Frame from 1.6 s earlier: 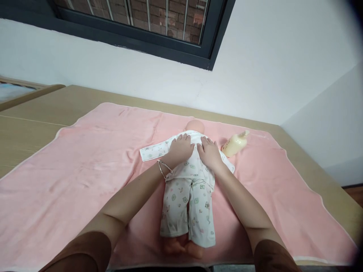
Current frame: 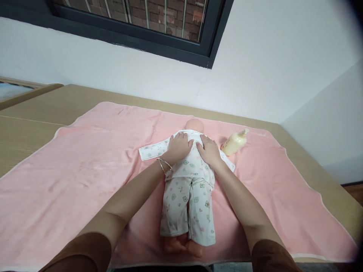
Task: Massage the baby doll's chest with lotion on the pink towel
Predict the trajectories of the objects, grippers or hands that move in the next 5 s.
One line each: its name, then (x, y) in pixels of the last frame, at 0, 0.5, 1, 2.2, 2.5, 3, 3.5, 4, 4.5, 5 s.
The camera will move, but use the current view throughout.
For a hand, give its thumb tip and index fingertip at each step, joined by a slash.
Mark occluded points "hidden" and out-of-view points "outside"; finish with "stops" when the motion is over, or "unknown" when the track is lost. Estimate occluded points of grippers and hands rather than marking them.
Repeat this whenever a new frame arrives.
left hand: (191, 140)/(187, 136) (191, 143)/(190, 142) (192, 149)/(194, 149) (187, 135)/(194, 136) (190, 137)/(194, 135) (191, 133)/(195, 129) (230, 127)/(243, 130) (212, 137)/(223, 139) (212, 135)/(234, 137) (226, 153)/(244, 147)
right hand: (198, 142)/(199, 135) (197, 145)/(196, 142) (197, 147)/(195, 144) (193, 146)/(193, 136) (193, 148)/(192, 137) (202, 141)/(202, 127) (242, 131)/(238, 130) (241, 131)/(237, 133) (215, 143)/(215, 122) (214, 209)/(237, 158)

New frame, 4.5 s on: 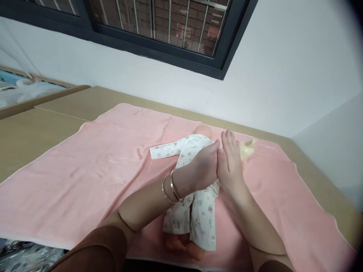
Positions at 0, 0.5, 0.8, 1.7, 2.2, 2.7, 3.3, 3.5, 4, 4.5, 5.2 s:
left hand: (221, 140)/(241, 144) (234, 155)/(251, 153) (231, 152)/(245, 146) (207, 141)/(221, 137) unknown
right hand: (223, 148)/(224, 129) (220, 205)/(245, 159) (221, 194)/(243, 151) (202, 172)/(210, 138) unknown

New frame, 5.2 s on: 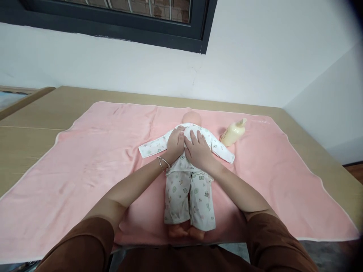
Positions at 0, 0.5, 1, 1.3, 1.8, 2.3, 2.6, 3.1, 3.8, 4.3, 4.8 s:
left hand: (182, 131)/(187, 129) (185, 136)/(188, 128) (186, 136)/(185, 128) (188, 141)/(189, 138) (190, 139)/(190, 139) (192, 139)/(190, 134) (191, 140)/(193, 138) (190, 138)/(190, 128) (190, 137)/(191, 130) (190, 138)/(188, 137) (190, 140)/(191, 139)
right hand: (185, 146)/(184, 135) (192, 137)/(197, 128) (191, 137)/(198, 129) (193, 141)/(196, 134) (194, 139)/(198, 134) (196, 137)/(198, 130) (195, 141)/(196, 133) (194, 137)/(197, 128) (193, 136)/(197, 128) (196, 137)/(195, 134) (195, 140)/(195, 132)

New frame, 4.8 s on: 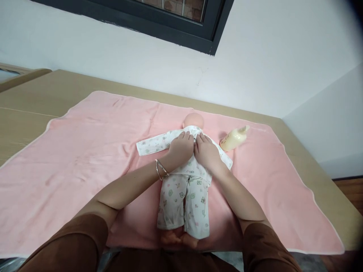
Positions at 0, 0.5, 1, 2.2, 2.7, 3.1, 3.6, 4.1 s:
left hand: (191, 142)/(192, 141) (191, 140)/(191, 138) (191, 138)/(190, 133) (192, 139)/(191, 136) (192, 139)/(192, 134) stops

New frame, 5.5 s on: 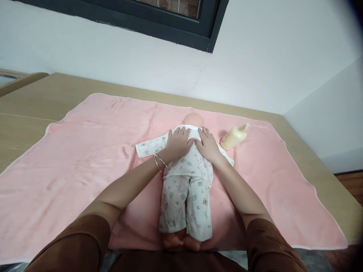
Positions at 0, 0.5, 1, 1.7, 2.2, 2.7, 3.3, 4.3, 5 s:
left hand: (192, 139)/(189, 131) (189, 141)/(192, 140) (186, 132)/(189, 126) (187, 131)/(191, 129) (199, 137)/(202, 127) (231, 119)/(243, 125) (213, 128)/(229, 133) unknown
right hand: (196, 139)/(199, 129) (193, 144)/(196, 133) (190, 145)/(190, 131) (189, 147)/(186, 134) (206, 143)/(204, 122) (247, 132)/(244, 118) (210, 147)/(200, 123) unknown

